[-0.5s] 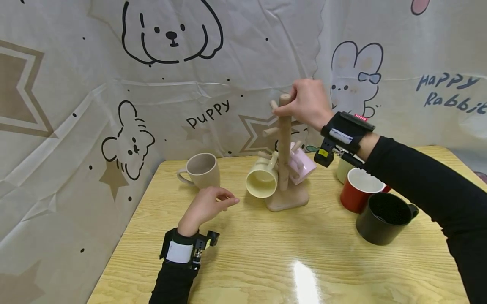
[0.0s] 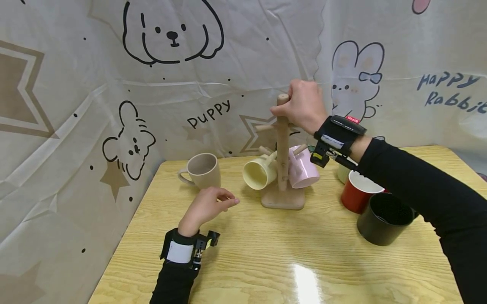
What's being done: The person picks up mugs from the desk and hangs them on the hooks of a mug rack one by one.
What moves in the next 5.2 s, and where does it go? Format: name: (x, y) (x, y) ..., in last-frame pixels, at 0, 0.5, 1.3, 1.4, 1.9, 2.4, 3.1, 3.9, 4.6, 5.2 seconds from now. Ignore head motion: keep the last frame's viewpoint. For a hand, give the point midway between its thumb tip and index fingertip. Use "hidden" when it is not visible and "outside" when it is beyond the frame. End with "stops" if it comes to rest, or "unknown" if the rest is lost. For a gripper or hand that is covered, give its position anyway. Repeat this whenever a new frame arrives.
right hand: (275, 108) (274, 107) (318, 102) (330, 118) (342, 162) (335, 171) (320, 199) (325, 198) (323, 201) (324, 202)

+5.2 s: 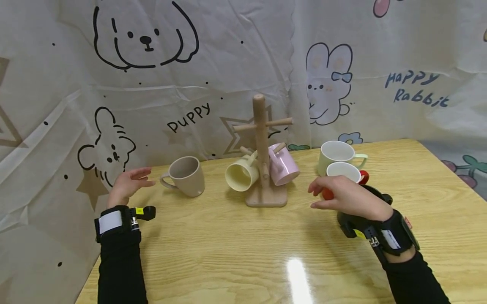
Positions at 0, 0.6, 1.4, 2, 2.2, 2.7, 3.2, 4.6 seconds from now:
beige mug: (187, 176) (187, 176) (188, 182) (195, 184) (203, 187) (235, 199) (266, 199) (281, 207)
left hand: (153, 174) (165, 177) (164, 180) (167, 183) (174, 184) (200, 190) (229, 187) (242, 193)
right hand: (303, 198) (300, 200) (298, 203) (295, 201) (294, 201) (295, 200) (296, 199) (280, 185)

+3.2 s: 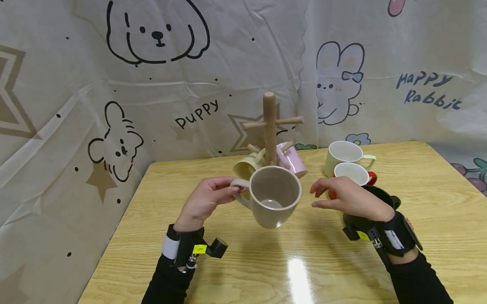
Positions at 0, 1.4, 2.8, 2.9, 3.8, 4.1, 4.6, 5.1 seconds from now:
beige mug: (275, 197) (289, 205) (293, 196) (293, 196) (283, 192) stops
left hand: (237, 184) (249, 191) (221, 173) (221, 173) (225, 177) stops
right hand: (303, 198) (288, 184) (292, 183) (291, 183) (284, 189) (285, 190) (284, 191) (290, 191)

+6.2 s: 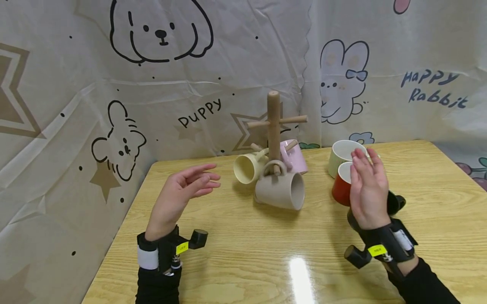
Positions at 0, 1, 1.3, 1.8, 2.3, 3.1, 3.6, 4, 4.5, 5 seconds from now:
black mug: (390, 205) (390, 205) (390, 205) (371, 211) (374, 214) (318, 185) (275, 192) (276, 191) (274, 196) (265, 204)
left hand: (209, 170) (201, 185) (204, 188) (209, 192) (208, 192) (212, 193) (212, 194) (215, 195) (226, 176) (258, 188)
right hand: (352, 152) (368, 182) (393, 186) (386, 196) (388, 198) (346, 173) (301, 177) (300, 178) (299, 181) (291, 188)

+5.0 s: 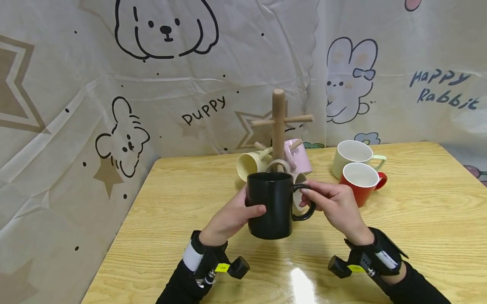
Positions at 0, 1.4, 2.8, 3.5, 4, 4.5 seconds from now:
black mug: (270, 205) (237, 167) (245, 148) (257, 151) stops
left hand: (262, 188) (227, 160) (234, 141) (244, 143) stops
right hand: (295, 188) (310, 172) (302, 180) (299, 182) stops

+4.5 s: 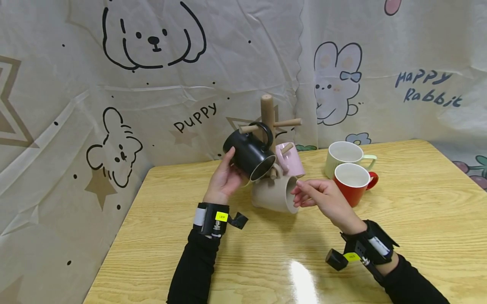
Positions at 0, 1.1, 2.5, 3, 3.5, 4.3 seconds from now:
left hand: (233, 148) (185, 161) (206, 190) (209, 192) (210, 193) (212, 193)
right hand: (288, 187) (300, 178) (311, 136) (269, 101) (254, 111) (256, 109)

